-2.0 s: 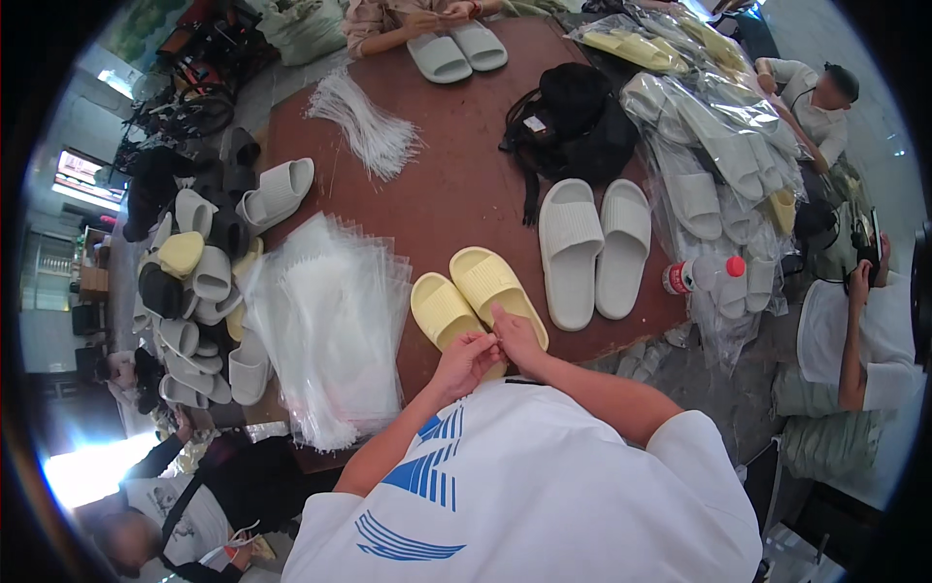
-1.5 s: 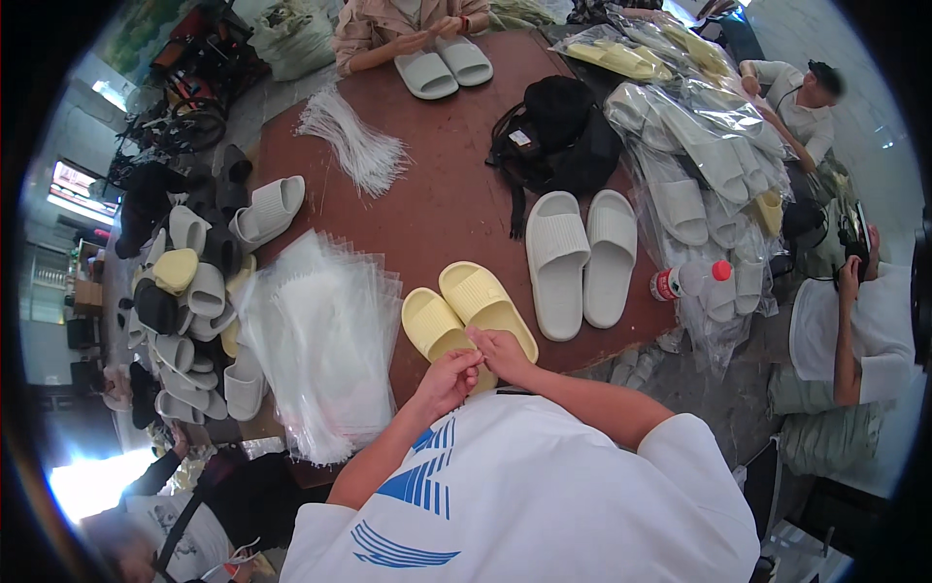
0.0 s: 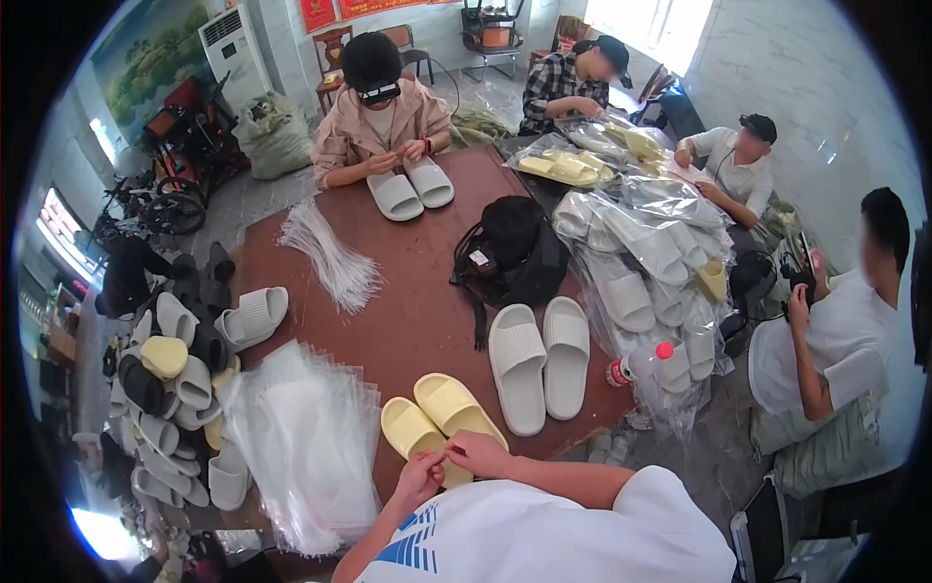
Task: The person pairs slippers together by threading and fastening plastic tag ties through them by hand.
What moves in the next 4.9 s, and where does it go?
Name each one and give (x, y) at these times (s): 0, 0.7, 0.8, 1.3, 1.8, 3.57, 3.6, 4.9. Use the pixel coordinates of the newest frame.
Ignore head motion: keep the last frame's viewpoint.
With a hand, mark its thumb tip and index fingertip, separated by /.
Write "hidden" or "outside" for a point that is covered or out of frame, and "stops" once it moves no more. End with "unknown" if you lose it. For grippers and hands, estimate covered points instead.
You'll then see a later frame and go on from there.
pair of yellow slippers: (441, 421) (434, 409) (466, 389) (498, 376) (554, 343) stops
left hand: (438, 454)/(435, 453) (413, 473)/(420, 481) (407, 477)/(416, 486) (408, 465)/(416, 474) (408, 464)/(416, 471) (440, 461)/(437, 458) (439, 461)/(436, 458) (424, 468)/(419, 465)
right hand: (447, 455)/(450, 450) (440, 414)/(450, 408) (491, 387)/(466, 378) (525, 378)/(505, 368) (555, 337)/(567, 346) (463, 445)/(462, 438) (462, 444)/(461, 437) (446, 441)/(442, 434)

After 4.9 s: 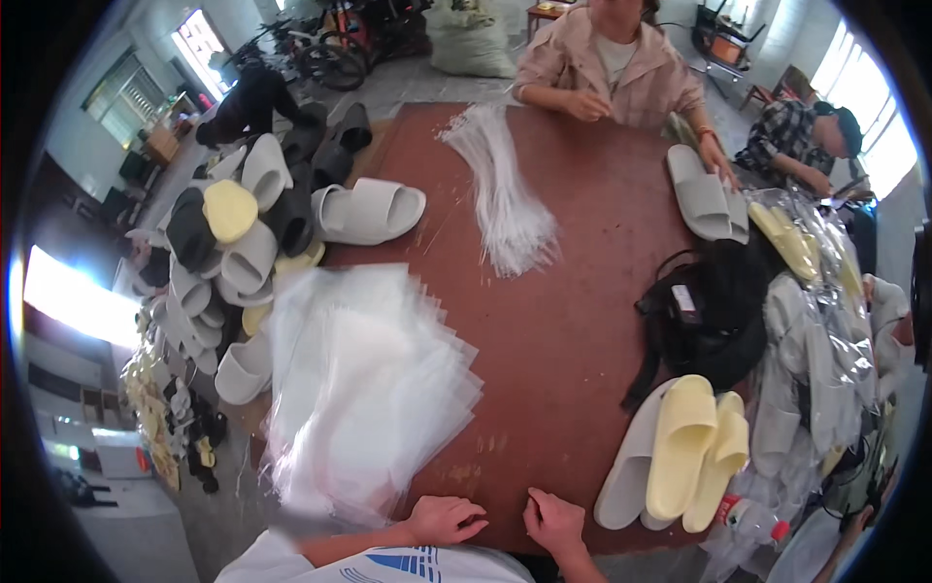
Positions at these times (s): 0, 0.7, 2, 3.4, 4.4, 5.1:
yellow ribbed slipper: (229, 210) (229, 210) (229, 210) (229, 210) (201, 204) (455, 376)
left hand: (486, 520)/(482, 512) (465, 562)/(462, 550) (460, 580)/(454, 572) (318, 452)/(292, 421) (152, 275)/(144, 263) (382, 427)/(398, 419)
right hand: (532, 503)/(534, 494) (483, 551)/(487, 541) (451, 512)/(451, 503) (460, 499)/(461, 492) (461, 472)/(463, 465) (508, 478)/(568, 459)

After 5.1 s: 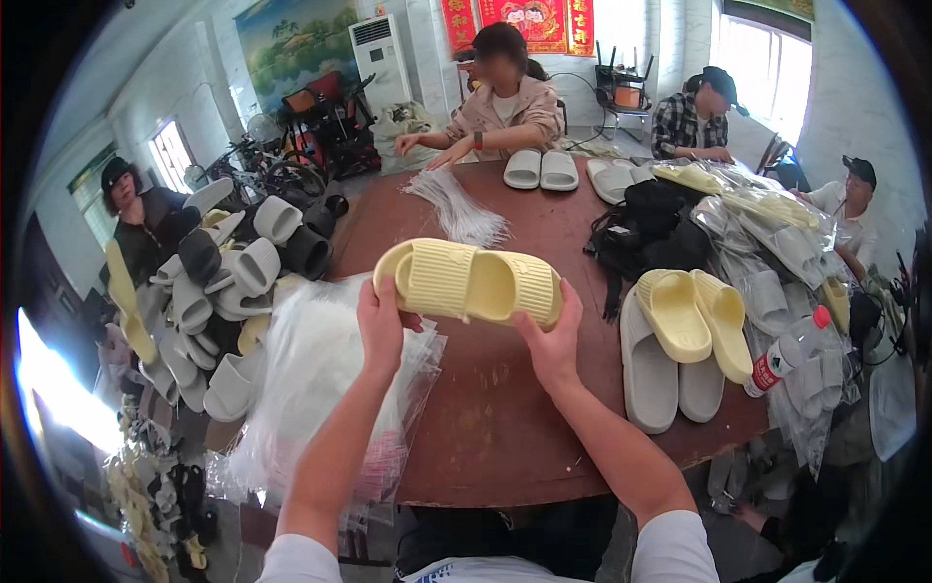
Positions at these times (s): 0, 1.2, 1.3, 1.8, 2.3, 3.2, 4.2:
yellow ribbed slipper: (444, 278) (463, 437) (458, 447) (471, 439) (476, 429) stops
yellow ribbed slipper: (521, 290) (502, 375) (508, 379) (522, 382) (526, 385) stops
thin plastic tag tie: hidden hidden hidden hidden (303, 276) (421, 329) (487, 344)
left hand: (386, 275)/(398, 284) (469, 323)/(461, 336) (464, 309)/(457, 325) (355, 281)/(372, 288) (328, 310)/(344, 295) (413, 352)/(425, 350) (418, 406)/(423, 405)
right hand: (513, 317)/(559, 280) (456, 415)/(444, 397) (457, 425)/(444, 409) (465, 411)/(453, 399) (476, 396)/(472, 390) (461, 394)/(462, 376) (505, 333)/(483, 342)

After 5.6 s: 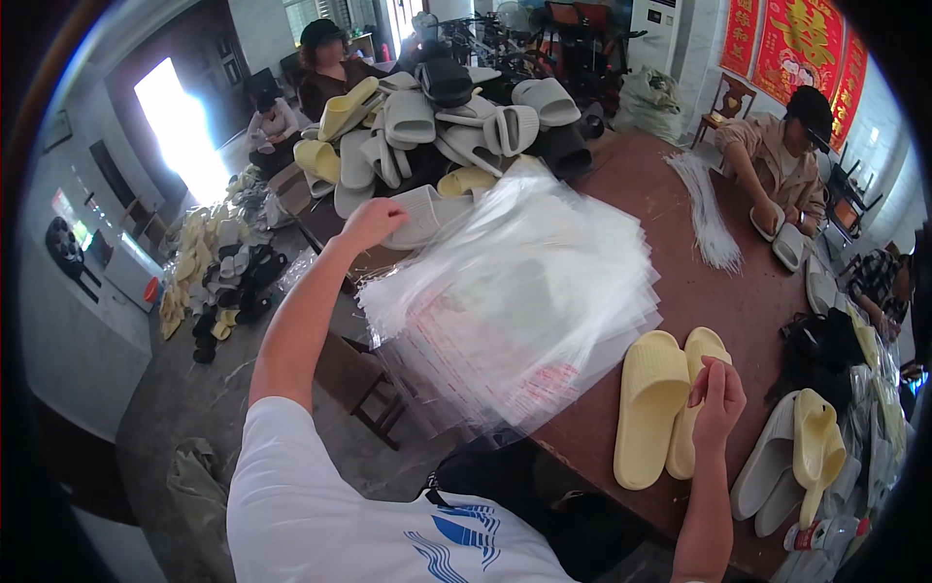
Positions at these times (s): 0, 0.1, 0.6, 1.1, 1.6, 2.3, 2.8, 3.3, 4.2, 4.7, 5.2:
yellow ribbed slipper: (650, 408) (650, 408) (650, 408) (650, 408) (650, 408) (650, 408) (650, 408) (650, 408) (653, 394) (670, 428) (687, 427)
yellow ribbed slipper: (699, 399) (699, 399) (699, 399) (699, 399) (699, 399) (699, 399) (699, 399) (699, 399) (702, 400) (701, 445) (704, 443)
thin plastic tag tie: hidden hidden hidden hidden hidden hidden (700, 367) (752, 428) (697, 468) hidden hidden
left hand: (401, 216)/(400, 213) (407, 228)/(407, 226) (376, 267)/(366, 275) (369, 225)/(350, 236) (427, 74)/(413, 115) (439, 69)/(414, 71) (678, 414)/(679, 407) (629, 488)/(633, 471) (702, 330)/(708, 333) (717, 374)/(721, 376) (718, 381)/(720, 384)
right hand: (719, 366)/(702, 362) (722, 364)/(706, 361) (723, 366)/(707, 365) (722, 360)/(705, 360) (722, 359)/(706, 357) (733, 352)/(720, 351) (722, 385)/(698, 362) (773, 442)/(759, 431) (705, 467)/(691, 486) (718, 459)/(705, 477) (716, 438)/(707, 454)

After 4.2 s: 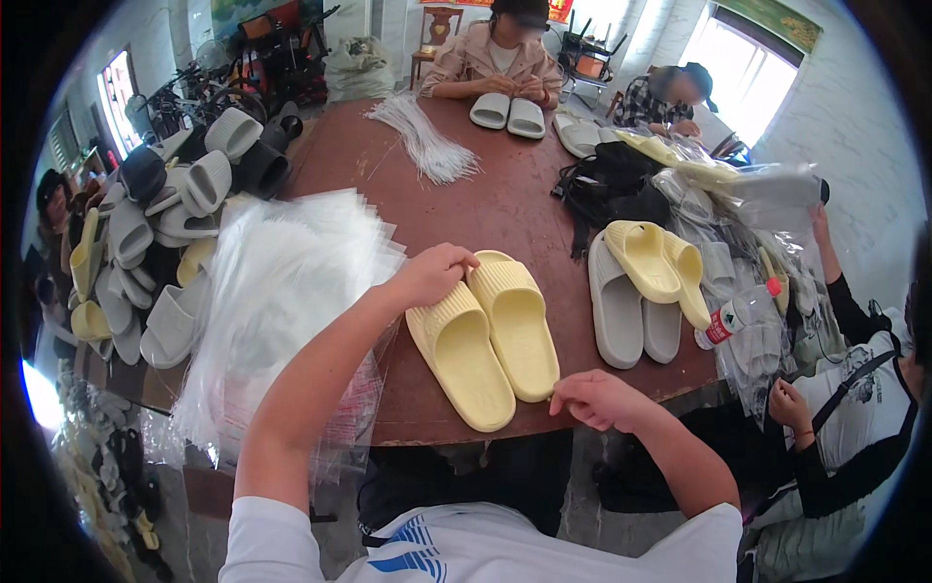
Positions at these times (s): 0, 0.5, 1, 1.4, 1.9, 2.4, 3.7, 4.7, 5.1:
yellow ribbed slipper: (460, 354) (487, 384) (492, 350) stops
yellow ribbed slipper: (515, 324) (548, 362) (551, 355) stops
thin plastic tag tie: (550, 396) hidden hidden hidden (501, 311) (495, 307) (540, 364) (541, 368) (542, 361)
left hand: (461, 268)/(473, 263) (506, 297)/(514, 293) (512, 301)/(517, 302) (484, 261)/(478, 256) (490, 296)/(484, 289) (482, 307)/(483, 312) (527, 346)/(526, 350) (527, 352)/(525, 348) (526, 344)/(523, 343)
right hand: (558, 391)/(560, 415) (569, 370)/(570, 394) (551, 354)/(554, 373) (560, 355)/(560, 375) (520, 374)/(499, 377) (486, 348)/(482, 350) (562, 358)/(542, 369) (556, 369)/(546, 354) (603, 424)/(592, 415)

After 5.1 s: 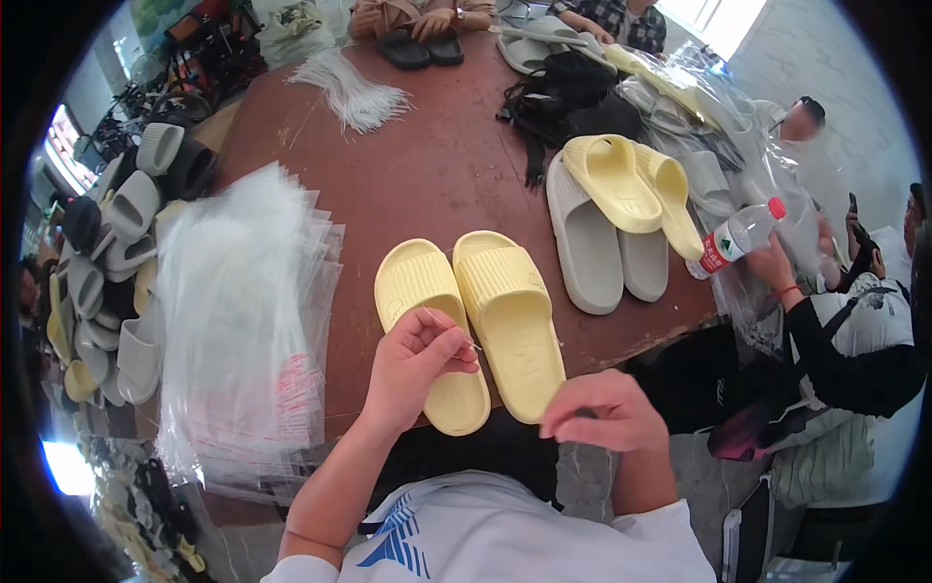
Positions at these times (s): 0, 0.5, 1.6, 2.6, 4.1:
left hand: (454, 330)/(451, 329) (459, 328)/(455, 324) (459, 349)/(449, 342) (458, 348)/(446, 345) (407, 402)/(402, 410)
right hand: (562, 429)/(545, 419) (569, 339)/(573, 333) unknown

